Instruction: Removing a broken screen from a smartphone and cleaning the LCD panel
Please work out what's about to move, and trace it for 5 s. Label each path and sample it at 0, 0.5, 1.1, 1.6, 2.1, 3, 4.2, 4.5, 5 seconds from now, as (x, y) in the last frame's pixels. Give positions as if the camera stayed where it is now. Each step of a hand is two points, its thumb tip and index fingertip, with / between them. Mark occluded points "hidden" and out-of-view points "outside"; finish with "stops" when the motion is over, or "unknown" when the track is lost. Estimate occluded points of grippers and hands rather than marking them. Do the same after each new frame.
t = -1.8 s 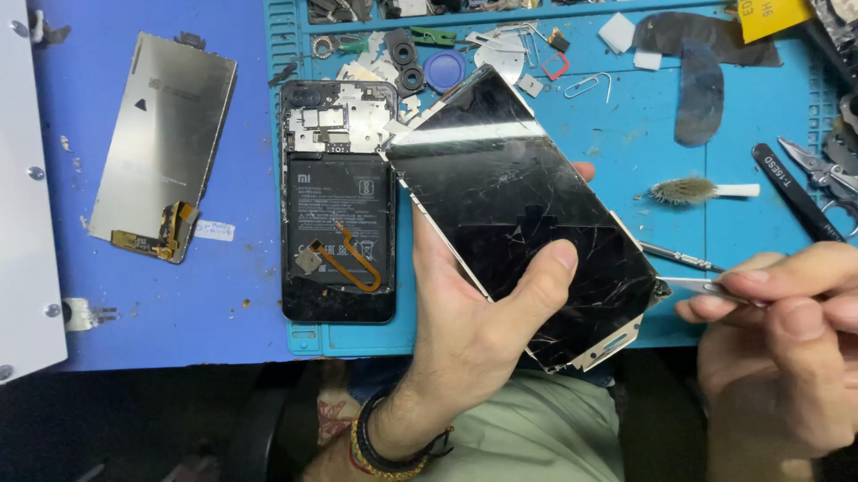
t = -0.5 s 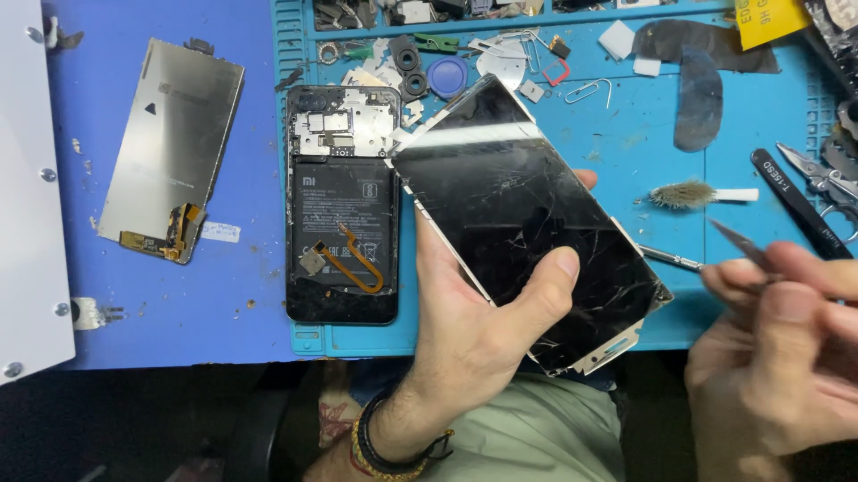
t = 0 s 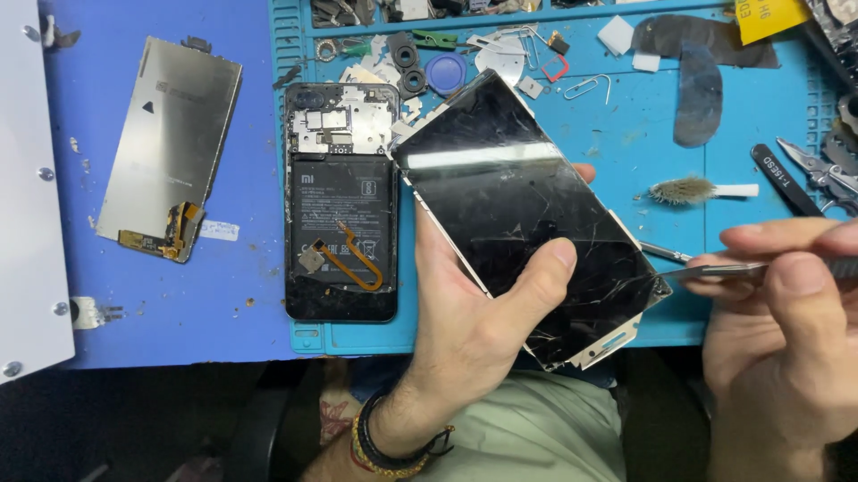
metal scalpel: (764, 272) (760, 275) (762, 275) (758, 269) (753, 263) (769, 275) (761, 280) (762, 286) (759, 296)
left hand: (572, 244)/(520, 163) (576, 245)/(533, 164) (582, 247)/(538, 164) (574, 243)/(527, 159) (596, 257)/(474, 148) (567, 243)/(505, 154) (569, 247)/(507, 151) (571, 252)/(524, 167) (577, 258)/(539, 160)
right hand: (796, 260)/(817, 232) (796, 264)/(823, 244) (795, 261)/(822, 243) (782, 250)/(814, 229) (772, 244)/(806, 236) (824, 263)/(771, 248) (806, 276)/(779, 271) (815, 263)/(775, 274) (811, 281)/(809, 251)

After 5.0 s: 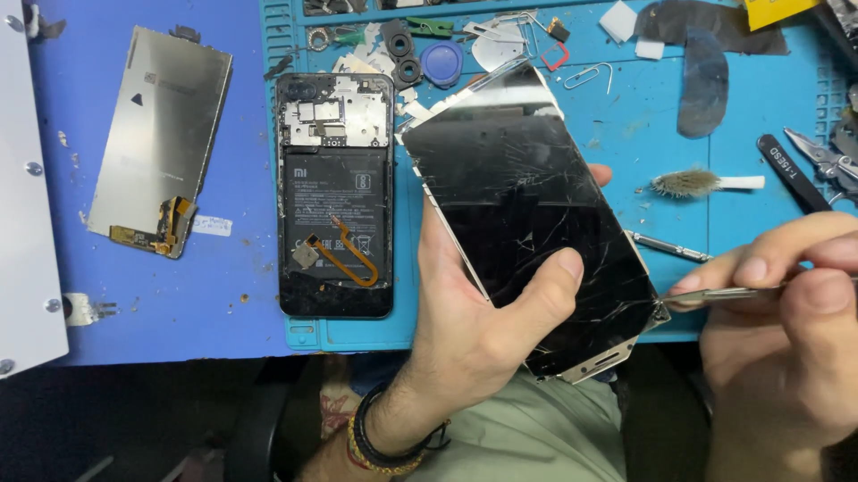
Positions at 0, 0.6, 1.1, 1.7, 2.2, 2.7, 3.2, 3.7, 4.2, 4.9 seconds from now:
cracked black phone screen: (534, 218) (536, 221) (534, 217) (534, 234) (541, 250) (560, 255) (553, 260) (559, 252) (551, 244) (543, 243)
metal scalpel: (764, 293) (764, 277) (791, 253) (834, 198) (812, 182) (787, 164) stops
small white brush: (702, 183) (702, 183) (702, 183) (702, 183) (694, 170) (719, 215) (698, 229) (683, 195) stops
black tweezers: (800, 183) (800, 183) (800, 183) (800, 183) hidden hidden hidden hidden (817, 192) hidden
left hand: (576, 257)/(536, 155) (577, 254)/(539, 162) (577, 253)/(536, 164) (585, 265)/(551, 194) (592, 281)/(570, 202) (601, 255)/(580, 165) (583, 257)/(558, 149) (583, 250)/(553, 144) (579, 239)/(547, 134) (578, 234)/(541, 148)
right hand: (818, 279)/(817, 248) (798, 266)/(810, 240) (855, 244)/(853, 194) (811, 212)/(847, 163) (696, 146)/(686, 129) (747, 225)/(760, 205) (744, 202)/(723, 190) (720, 203)/(719, 158) (803, 201)/(810, 156) unknown

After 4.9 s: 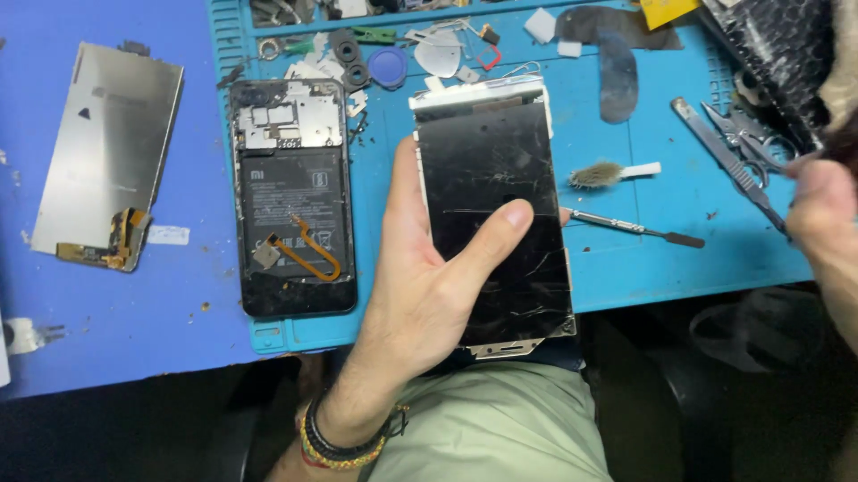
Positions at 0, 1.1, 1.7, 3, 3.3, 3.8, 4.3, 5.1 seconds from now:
cracked black phone screen: (493, 214) (491, 209) (498, 227) (495, 201) (488, 194) stops
metal scalpel: (728, 163) (736, 132) (843, 190) (638, 162) (639, 185) (629, 176) (617, 184) (626, 186)
left hand: (521, 199)/(484, 131) (511, 194)/(465, 119) (515, 199)/(471, 127) (497, 186)/(473, 127) (501, 185)/(483, 137) (491, 181)/(467, 128) (496, 182)/(476, 134) (491, 182)/(464, 127)

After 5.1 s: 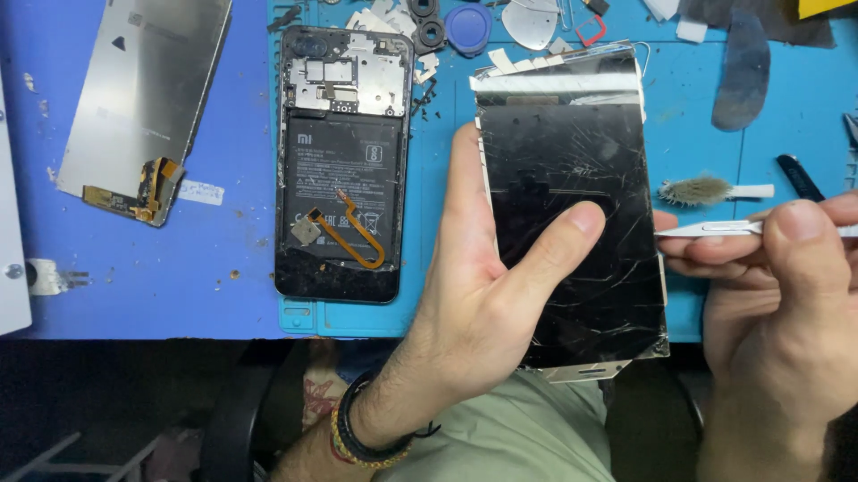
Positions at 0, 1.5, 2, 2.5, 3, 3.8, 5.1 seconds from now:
cracked black phone screen: (571, 209) (579, 229) (596, 224) (587, 245) (589, 266) (600, 278) (591, 282)
metal scalpel: (760, 229) (857, 173) outside outside stops
small white brush: (712, 191) (712, 191) (788, 152) (672, 324) (835, 104) (703, 233) (761, 169)
left hand: (587, 201)/(555, 123) (599, 216)/(559, 115) (629, 230)/(601, 125) (607, 230)/(598, 151) (614, 254)/(606, 157) (617, 267)/(616, 167) (623, 268)/(611, 164)
right hand: (796, 212)/(804, 199) (768, 247)/(778, 170) (802, 200)/(798, 151) (717, 283)/(695, 295) outside/(849, 106) (744, 204)/(718, 219) (797, 182)/(758, 195)

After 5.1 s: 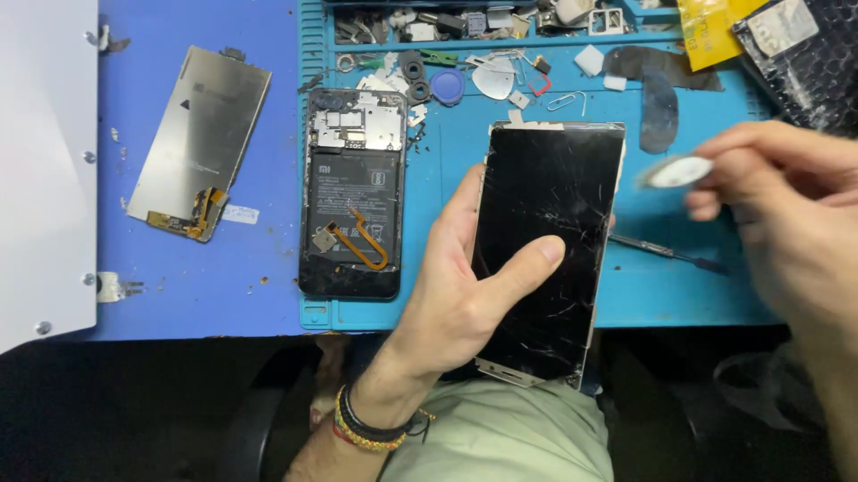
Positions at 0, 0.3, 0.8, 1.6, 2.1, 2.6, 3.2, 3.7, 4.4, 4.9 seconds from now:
cracked black phone screen: (544, 252) (557, 253) (563, 258) (575, 271) (581, 295) (574, 330) (563, 333) (570, 318) (579, 368) (590, 383)
small white brush: (678, 173) (694, 249) (624, 265) (661, 145) (623, 140) (596, 212) (680, 112) (613, 204) (663, 130) (606, 233)
left hand: (563, 236)/(552, 166) (580, 243)/(565, 167) (577, 252)/(565, 171) (599, 221)/(608, 158) (605, 261)/(622, 207) (611, 275)/(626, 215) (599, 279)/(630, 209) (608, 264)/(618, 223) (618, 312)/(665, 232) (635, 336)/(686, 262)
right hand: (702, 179)/(680, 193) (702, 211)/(685, 215) (699, 167)/(684, 189) (705, 132)/(696, 117) (663, 123)/(653, 120) (662, 153)/(648, 162) (721, 104)/(701, 104) (670, 167)/(656, 163) (721, 101)/(699, 84) (633, 186)/(621, 191)

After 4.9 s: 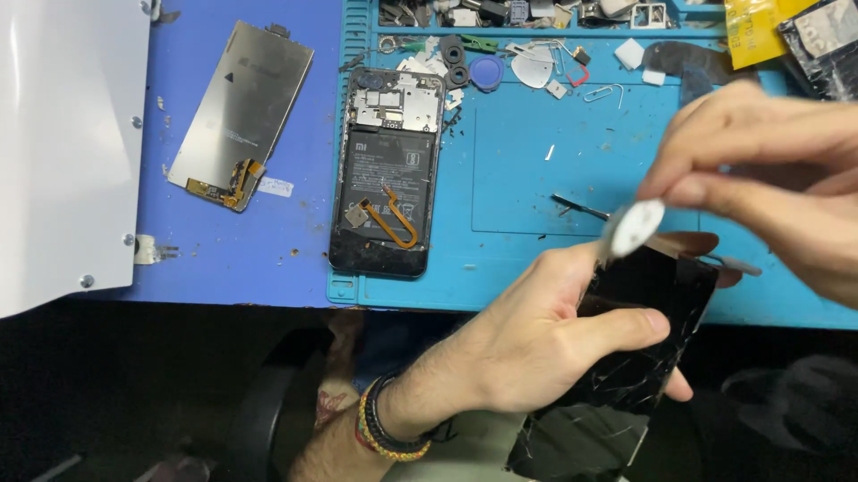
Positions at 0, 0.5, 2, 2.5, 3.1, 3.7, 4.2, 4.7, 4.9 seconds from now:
cracked black phone screen: (617, 368) (614, 362) (614, 360) (620, 358) (623, 330) (702, 131) (565, 160) (583, 182) (596, 178)
small white brush: (634, 228) (643, 218) (631, 226) (624, 222) (629, 189) (703, 205) (762, 219) (676, 247) (693, 259)
left hand: (667, 322)/(717, 255) (672, 323)/(708, 271) (665, 331)/(656, 311) (673, 324)/(703, 281) (659, 280)/(690, 294) (516, 242)/(579, 138) (563, 174)/(546, 122) (623, 201)/(582, 133) (635, 206)/(591, 121)
right hand: (667, 179)/(654, 184) (667, 187)/(655, 193) (631, 229)/(620, 229) (633, 197)/(623, 196) (676, 188)/(661, 168) outside (811, 227)/(809, 197) (706, 216)/(699, 201) (761, 218)/(732, 205)

